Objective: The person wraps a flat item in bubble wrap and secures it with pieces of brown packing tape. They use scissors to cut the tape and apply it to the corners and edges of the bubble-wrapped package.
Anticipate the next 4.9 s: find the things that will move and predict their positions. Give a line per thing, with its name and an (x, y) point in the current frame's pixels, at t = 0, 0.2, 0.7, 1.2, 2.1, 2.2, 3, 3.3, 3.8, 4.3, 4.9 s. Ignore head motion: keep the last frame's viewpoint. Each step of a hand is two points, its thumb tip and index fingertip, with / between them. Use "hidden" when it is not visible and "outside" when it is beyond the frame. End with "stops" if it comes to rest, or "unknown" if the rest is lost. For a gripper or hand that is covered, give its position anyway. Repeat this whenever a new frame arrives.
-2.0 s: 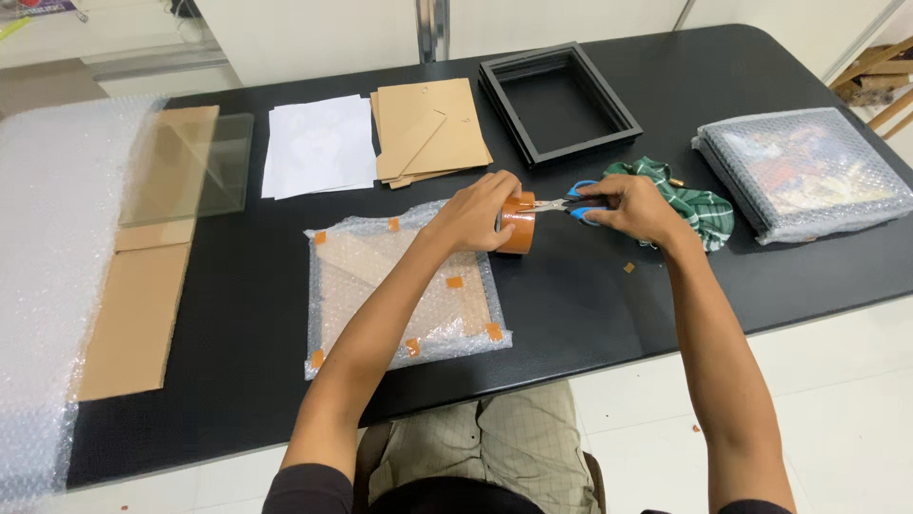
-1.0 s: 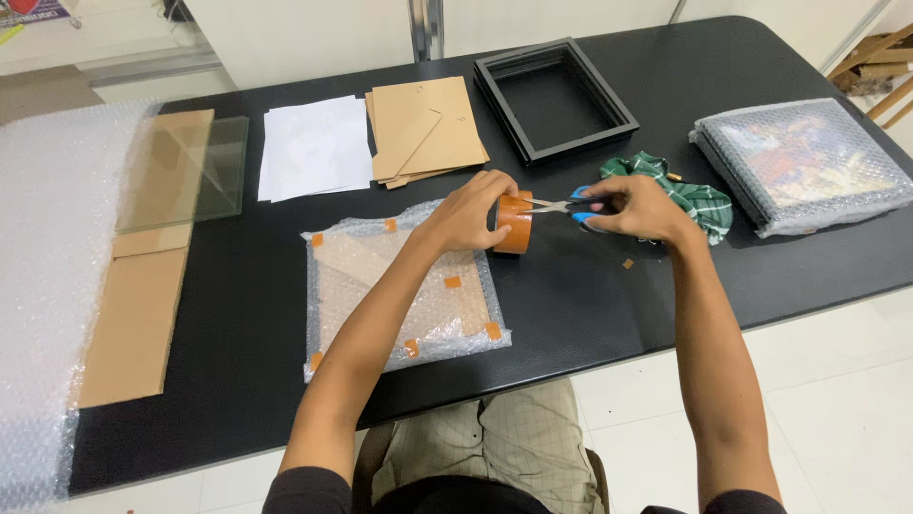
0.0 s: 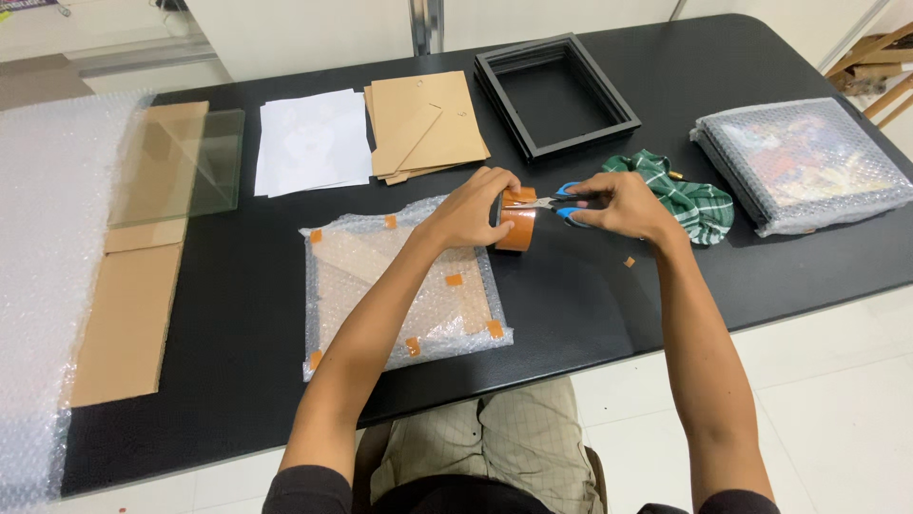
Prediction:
roll of brown packing tape: (515, 221) (515, 222) (515, 225) (512, 222) (508, 215) (502, 213) (493, 197) stops
blue-handled scissors: (553, 203) (553, 203) (558, 202) (568, 236) (579, 244) (579, 244) (572, 230) (585, 218) (410, 209) (403, 238) (413, 236)
small piece of brown tape: hidden hidden (522, 194) (513, 174) (466, 165) (457, 166) (365, 174) (374, 180) (350, 190) (353, 195) (362, 201)
left hand: (508, 230)/(513, 198) (509, 230)/(514, 199) (511, 231)/(517, 195) (509, 228)/(505, 176) (496, 211)/(465, 172) (480, 203)/(454, 172) (361, 188)/(361, 179) (365, 196)/(367, 187) (342, 206)/(327, 181) (346, 205)/(346, 189) (354, 212)/(365, 193)
right hand: (578, 217)/(569, 193) (578, 214)/(570, 193) (585, 216)/(579, 198) (579, 251)/(583, 240) (516, 225)/(521, 209) (512, 223)/(516, 205) (587, 252)/(594, 241) (599, 242)/(607, 239) (423, 226)/(422, 224) (416, 254)/(413, 251) (432, 253)/(423, 246)

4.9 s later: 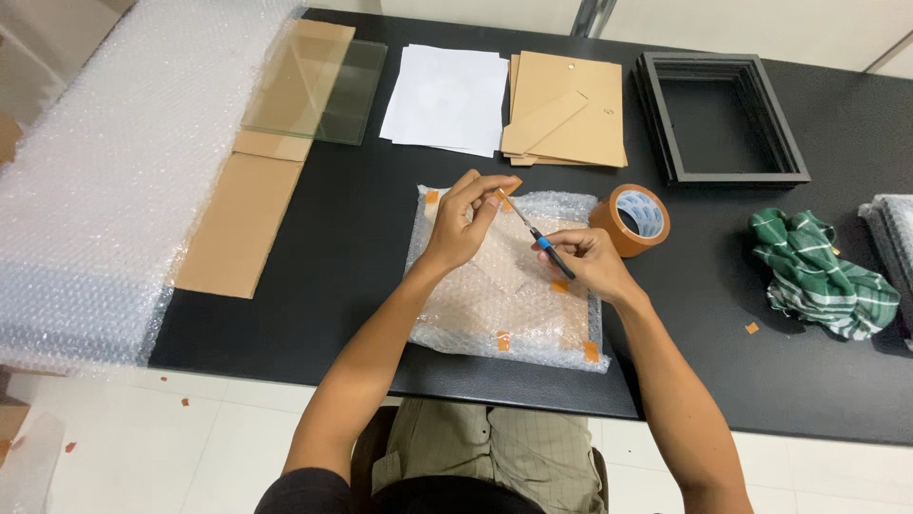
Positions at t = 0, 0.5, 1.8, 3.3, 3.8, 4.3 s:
blue-handled scissors: (536, 234) (538, 234) (534, 239) (608, 210) (653, 197) (664, 197)
small piece of brown tape: (509, 187) (511, 191) (499, 197) (517, 167) (537, 184) (566, 215)
small piece of brown tape: hidden hidden hidden (508, 216) (521, 231) (540, 258)
left hand: (497, 195)/(516, 179) (499, 199)/(518, 185) (502, 195)/(509, 185) (498, 199)/(515, 178) (520, 206)/(534, 189) (545, 239)/(559, 219)
right hand: (545, 257)/(537, 246) (548, 258)/(542, 250) (546, 259)/(541, 254) (610, 237)/(623, 227) (657, 220)/(672, 210) (581, 214)/(574, 205)

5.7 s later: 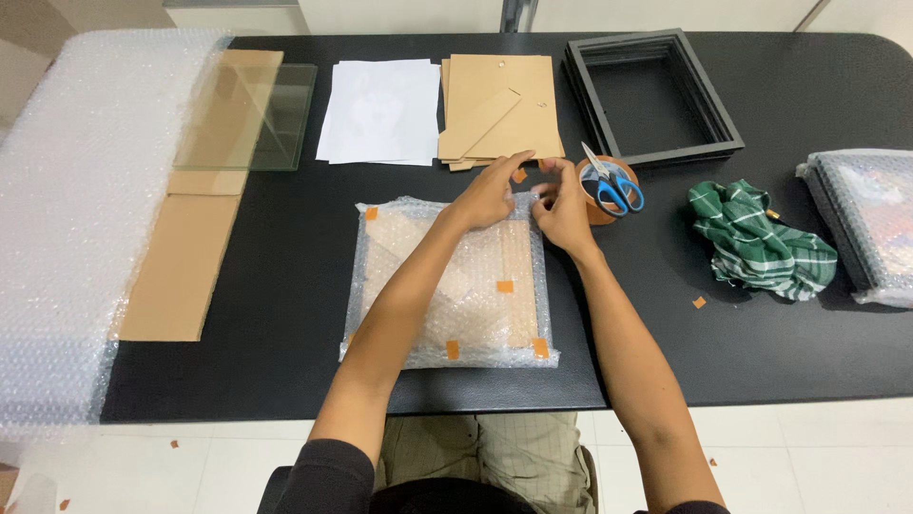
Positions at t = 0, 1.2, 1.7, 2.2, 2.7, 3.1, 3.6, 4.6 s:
small piece of brown tape: (544, 164) (541, 199) (539, 195) (538, 208) stops
small piece of brown tape: (519, 176) (513, 188) (522, 197) (520, 186) (523, 197) (524, 192) (526, 199) (527, 199)
left hand: (509, 200)/(531, 156) (521, 205)/(512, 165) (521, 209)/(514, 164) (519, 204)/(502, 149) (513, 207)/(500, 152) (515, 207)/(497, 145) (519, 208)/(500, 147) (525, 211)/(505, 146)
right hand: (540, 201)/(546, 166) (548, 199)/(548, 198) (544, 195)/(545, 193) (552, 203)/(550, 203) (539, 210)/(538, 210) (541, 209)/(538, 206) (539, 208)/(538, 207) (540, 212)/(557, 194)

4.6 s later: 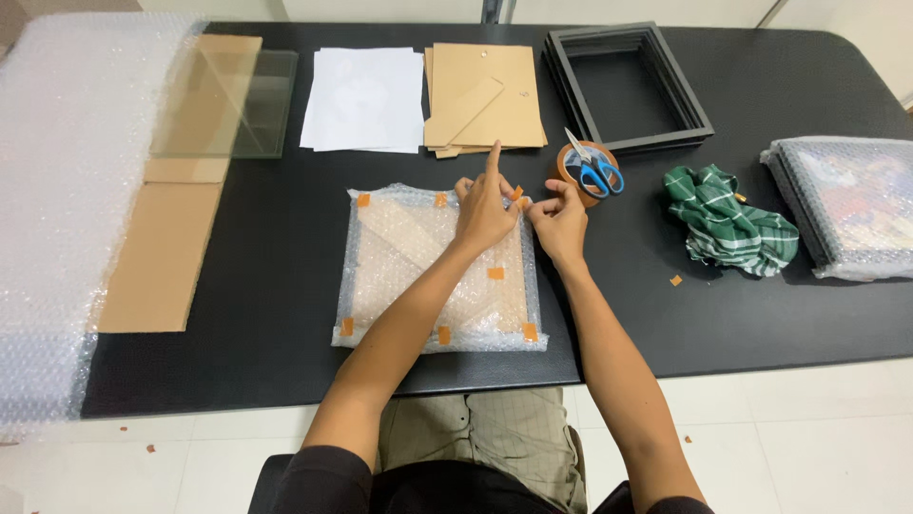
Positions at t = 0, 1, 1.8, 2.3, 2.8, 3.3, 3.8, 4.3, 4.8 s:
bubble-wrapped frame with brown backing: (441, 267) (441, 267) (441, 267) (441, 267) (447, 270) (446, 271) (444, 270) (425, 250) (425, 250)
small piece of brown tape: (518, 191) (517, 191) (520, 192) (518, 180) (486, 177) (470, 167) (555, 183) (535, 181) (521, 173)
left hand: (516, 203)/(496, 139) (520, 203)/(499, 148) (499, 211)/(496, 143) (413, 214)/(411, 167) (397, 227)/(390, 206) (413, 225)/(414, 203) (344, 237)/(345, 242) (320, 236)/(334, 232) (315, 242)/(330, 231)
right hand: (530, 205)/(545, 186) (529, 213)/(536, 195) (533, 190)/(525, 181) (525, 191)/(526, 186) (469, 243)/(489, 184) (455, 233)/(474, 174) (517, 215)/(554, 184) (516, 207)/(535, 181) (510, 194)/(521, 171)

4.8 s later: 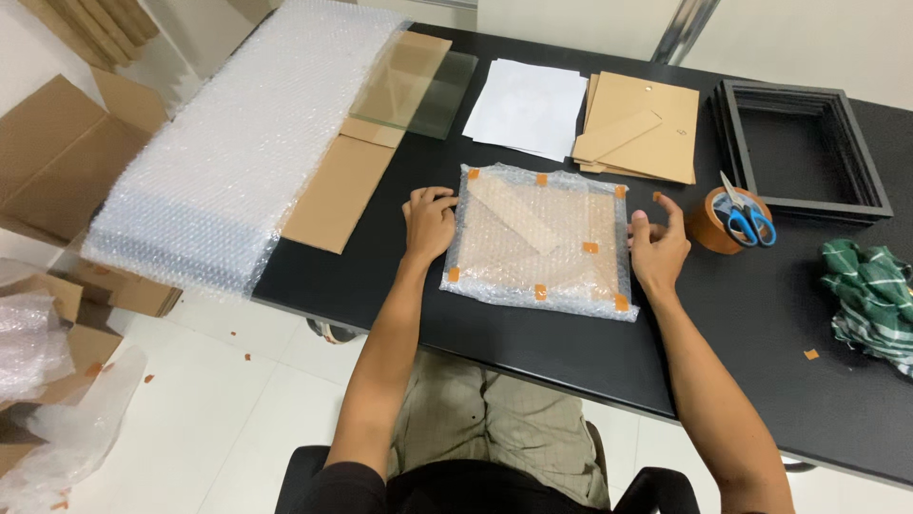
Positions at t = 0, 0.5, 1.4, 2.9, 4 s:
bubble-wrapped frame with brown backing: (541, 240) (540, 234) (546, 241) (546, 238) (561, 216)
small piece of brown tape: (621, 191) (621, 191) (621, 191) (621, 191) (646, 195)
small piece of brown tape: (658, 197) (661, 204) (658, 217) (665, 222) (709, 197)
left hand: (445, 214)/(459, 209) (459, 211)/(459, 194) (456, 219)/(467, 201) (438, 218)/(448, 202) (482, 199)/(475, 181)
right hand: (640, 214)/(658, 196) (651, 225)/(666, 205) (641, 244)/(661, 219) (652, 255)/(664, 223) (638, 258)/(719, 203)

